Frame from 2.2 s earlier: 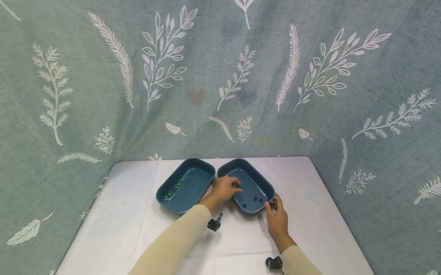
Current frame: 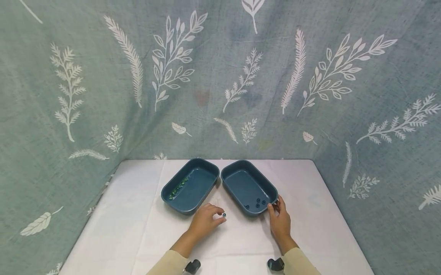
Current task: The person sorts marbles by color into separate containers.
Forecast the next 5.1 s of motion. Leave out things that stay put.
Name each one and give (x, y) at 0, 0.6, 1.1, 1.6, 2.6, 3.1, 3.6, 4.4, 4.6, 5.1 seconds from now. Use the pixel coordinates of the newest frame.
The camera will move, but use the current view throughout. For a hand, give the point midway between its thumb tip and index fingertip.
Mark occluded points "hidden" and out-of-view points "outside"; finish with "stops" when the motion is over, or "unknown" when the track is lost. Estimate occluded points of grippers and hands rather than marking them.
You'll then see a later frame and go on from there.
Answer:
blue glass marble: (222, 218) (222, 218) (221, 218) (223, 211) (234, 195) (238, 189) (240, 186) (242, 187) (242, 187) (238, 186)
left hand: (217, 215) (216, 217) (216, 218) (217, 213) (227, 195) (232, 189) (235, 187) (237, 188) (237, 188) (233, 189)

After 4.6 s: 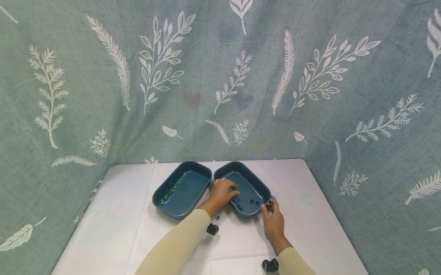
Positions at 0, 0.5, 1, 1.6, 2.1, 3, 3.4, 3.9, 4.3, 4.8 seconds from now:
blue glass marble: (235, 189) (230, 188) (223, 187) stops
blue glass marble: (218, 218) (218, 218) (218, 218) (218, 218) (218, 218) (217, 216) (217, 216) (214, 215) (216, 212) (220, 204)
left hand: (230, 190) (226, 191) (218, 202) (214, 213) (212, 215) (212, 217) (211, 217) (208, 215) (209, 212) (213, 205)

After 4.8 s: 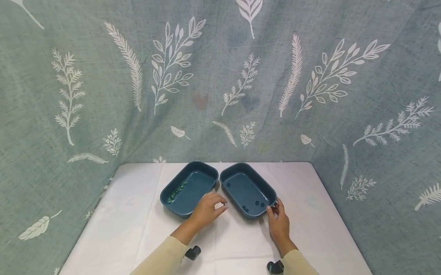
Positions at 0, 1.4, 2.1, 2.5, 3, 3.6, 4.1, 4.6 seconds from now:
blue glass marble: (226, 204) (239, 196) (241, 194) (242, 193) (243, 193) (242, 193) hidden hidden
left hand: (219, 205) (233, 196) (235, 193) (237, 193) (237, 193) (237, 193) (233, 195) (226, 200)

